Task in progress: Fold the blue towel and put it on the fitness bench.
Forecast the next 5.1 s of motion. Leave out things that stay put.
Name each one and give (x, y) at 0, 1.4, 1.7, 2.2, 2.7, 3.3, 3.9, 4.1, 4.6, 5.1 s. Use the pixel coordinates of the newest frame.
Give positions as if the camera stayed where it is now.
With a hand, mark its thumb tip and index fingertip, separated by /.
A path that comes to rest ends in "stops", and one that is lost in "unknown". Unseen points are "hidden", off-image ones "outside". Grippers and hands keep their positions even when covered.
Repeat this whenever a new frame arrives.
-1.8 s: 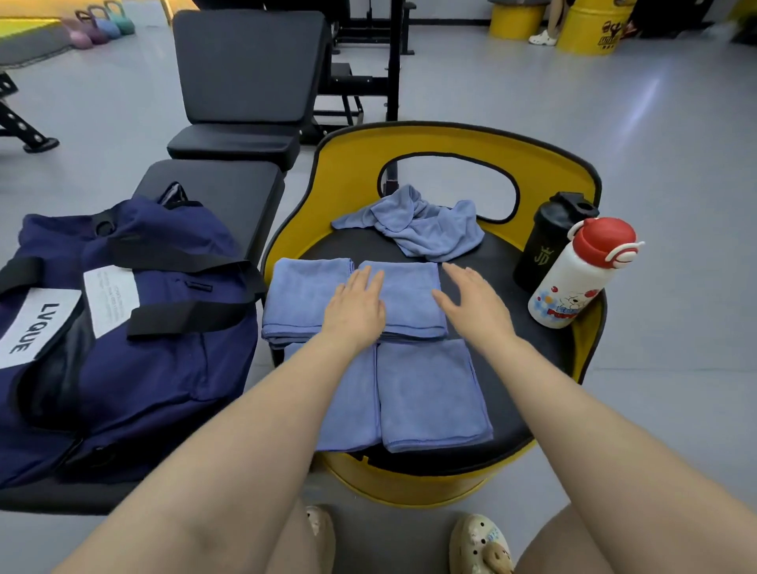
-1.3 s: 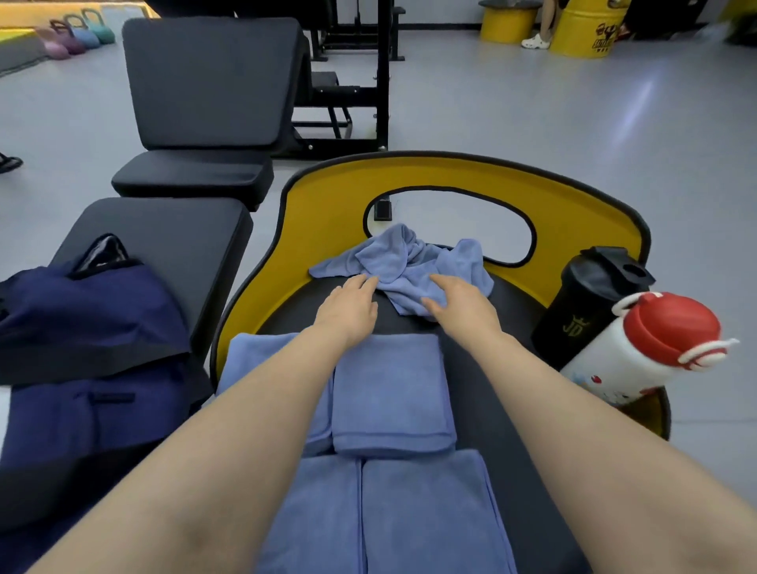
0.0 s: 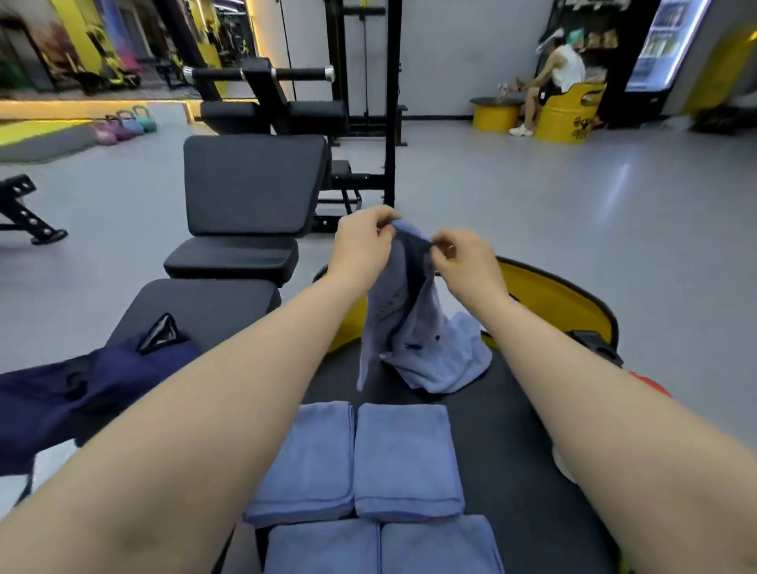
blue Yoga Fitness towel: (412, 320) (577, 340) (639, 423) hidden hidden hidden hidden outside outside outside

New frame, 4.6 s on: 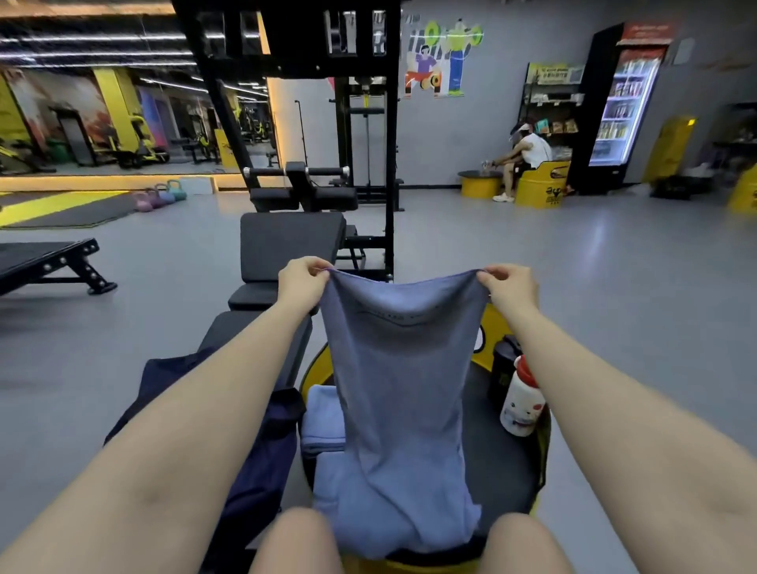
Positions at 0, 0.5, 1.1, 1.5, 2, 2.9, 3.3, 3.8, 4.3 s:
blue Yoga Fitness towel: (402, 414) (397, 461) (398, 475) (400, 475) (403, 479) (404, 452) (407, 412) (404, 419) (388, 425)
left hand: (323, 270)/(334, 268) (340, 381)/(351, 380) (355, 494)/(358, 497) (340, 437)/(338, 434) (346, 418)/(337, 418) (343, 371)/(347, 369) (321, 355)/(332, 351) (333, 367)/(346, 368) (313, 358)/(315, 356)
right hand: (480, 275)/(477, 273) (470, 383)/(465, 382) (450, 501)/(462, 503) (459, 444)/(463, 456) (443, 417)/(449, 423) (468, 376)/(466, 378) (487, 354)/(486, 350) (476, 361)/(469, 357) (462, 408)/(468, 411)

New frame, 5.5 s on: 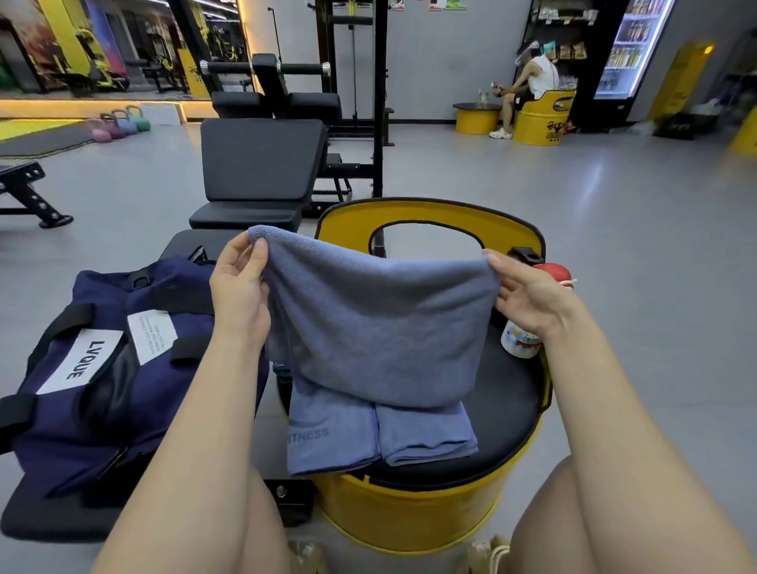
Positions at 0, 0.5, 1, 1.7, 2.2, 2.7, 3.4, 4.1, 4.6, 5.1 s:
blue Yoga Fitness towel: (378, 322) (373, 334) (388, 309) (394, 304) (389, 297) (408, 325) (433, 375) (394, 392) (382, 372) (380, 385)
left hand: (262, 242)/(261, 233) (267, 248)/(267, 239) (273, 225)/(278, 208) (260, 199)/(258, 162) (228, 189)/(226, 163) (211, 187)/(209, 175) (212, 240)/(209, 236) (257, 301)/(262, 299) (280, 295)/(286, 288) (288, 323)/(294, 316)
right hand: (486, 260)/(481, 255) (476, 293)/(474, 285) (503, 257)/(495, 228) (546, 225)/(536, 193) (551, 198)/(549, 177) (611, 174)/(600, 163) (671, 194)/(652, 186) (530, 281)/(526, 285) (471, 271)/(469, 274) (470, 306)/(468, 307)

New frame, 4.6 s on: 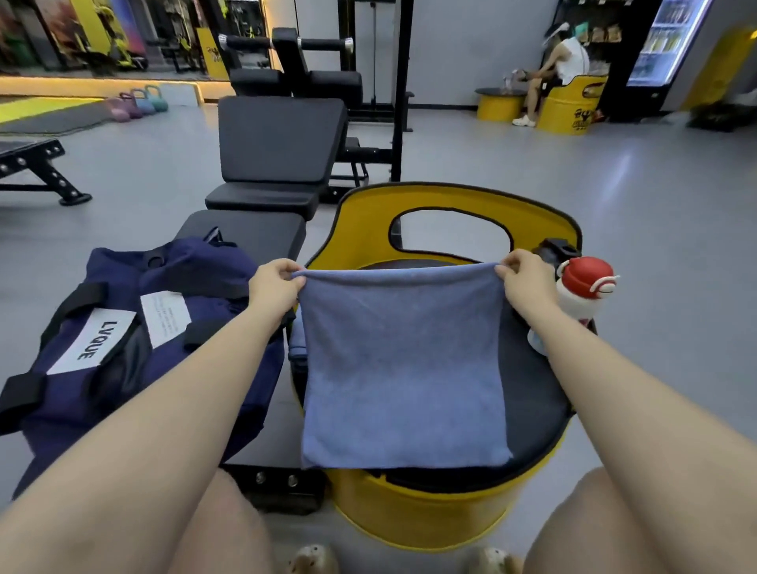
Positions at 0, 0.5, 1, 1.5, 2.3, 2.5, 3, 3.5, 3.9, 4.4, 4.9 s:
blue Yoga Fitness towel: (403, 367) (401, 380) (405, 410) (404, 414) (403, 416) (408, 415) (404, 415) (401, 415) (404, 413) (426, 409) (431, 399)
left hand: (298, 281)/(305, 274) (305, 311)/(313, 304) (301, 396)/(309, 386) (305, 451)/(315, 443) (331, 425)/(337, 409) (379, 404)/(381, 373) (370, 394)/(363, 366) (320, 395)/(308, 382) (326, 396)/(323, 397) (413, 405)/(408, 379) (408, 442)/(407, 406)
right hand: (504, 263)/(501, 266) (501, 300)/(497, 301) (514, 383)/(511, 381) (514, 446)/(508, 440) (488, 408)/(484, 404) (433, 403)/(426, 385) (430, 394)/(435, 367) (426, 399)/(435, 370) (415, 410)/(419, 379) (403, 383)/(402, 401) (461, 386)/(454, 383)

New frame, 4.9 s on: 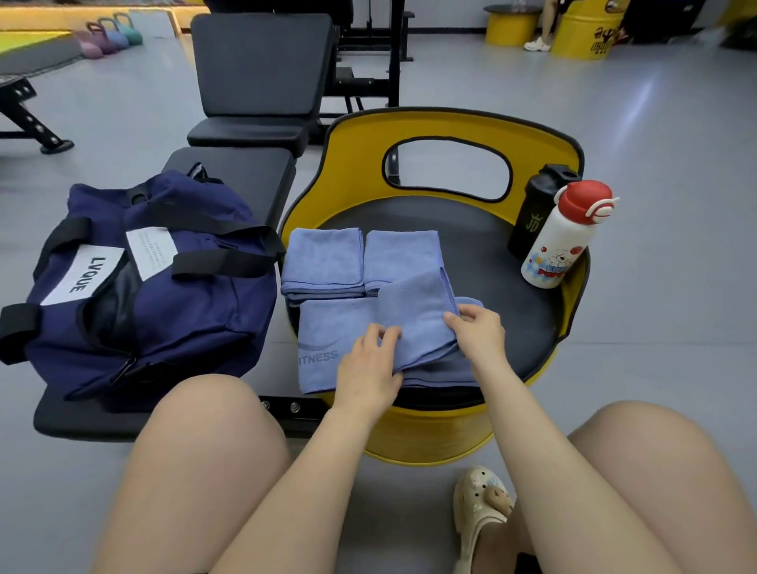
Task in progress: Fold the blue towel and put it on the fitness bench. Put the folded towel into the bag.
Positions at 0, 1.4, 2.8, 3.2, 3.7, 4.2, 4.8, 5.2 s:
blue Yoga Fitness towel: (420, 325) (444, 334) (354, 319) (341, 330) stops
left hand: (397, 364)/(396, 333) (409, 312)/(409, 324) (316, 323)/(311, 316) (301, 332)/(286, 304) (329, 323)/(316, 298) (317, 319)/(314, 289) (193, 229)/(154, 162) outside
right hand: (450, 312)/(443, 310) (478, 327)/(482, 333) (386, 307)/(390, 310) (368, 319)/(381, 294) (346, 324)/(354, 295) (344, 322)/(354, 294) (283, 235)/(298, 175) (142, 117)/(159, 38)

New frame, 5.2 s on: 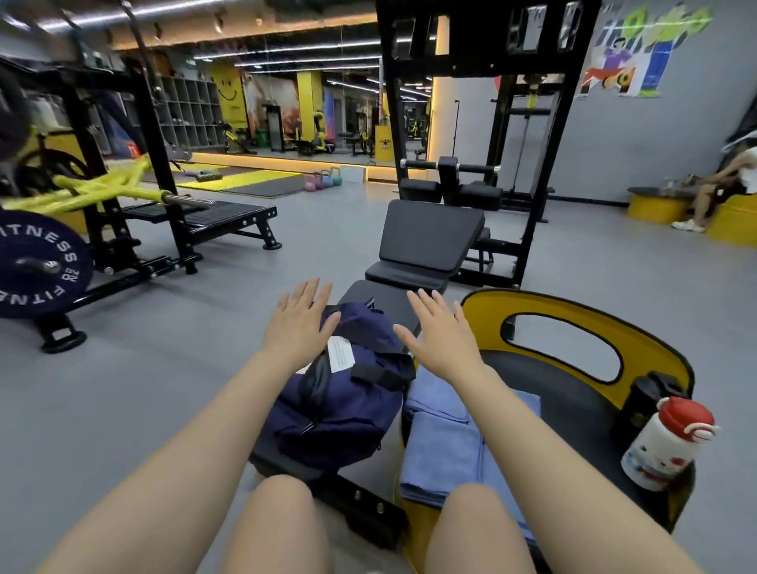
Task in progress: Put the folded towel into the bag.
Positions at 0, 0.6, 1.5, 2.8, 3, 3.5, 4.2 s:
navy duffel bag: (341, 385) (341, 385) (329, 373) (319, 347) (319, 341) (326, 357) (330, 370)
left hand: (334, 310)/(324, 276) (305, 311)/(298, 286) (318, 363)/(309, 347) (274, 301)/(289, 280) (278, 292)/(292, 271) (279, 315)/(290, 283) (282, 354)/(291, 319)
right hand: (398, 321)/(411, 285) (342, 304)/(355, 279) (321, 352)/(337, 335) (376, 291)/(366, 267) (373, 280)/(364, 255) (380, 301)/(370, 274) (363, 325)/(367, 302)

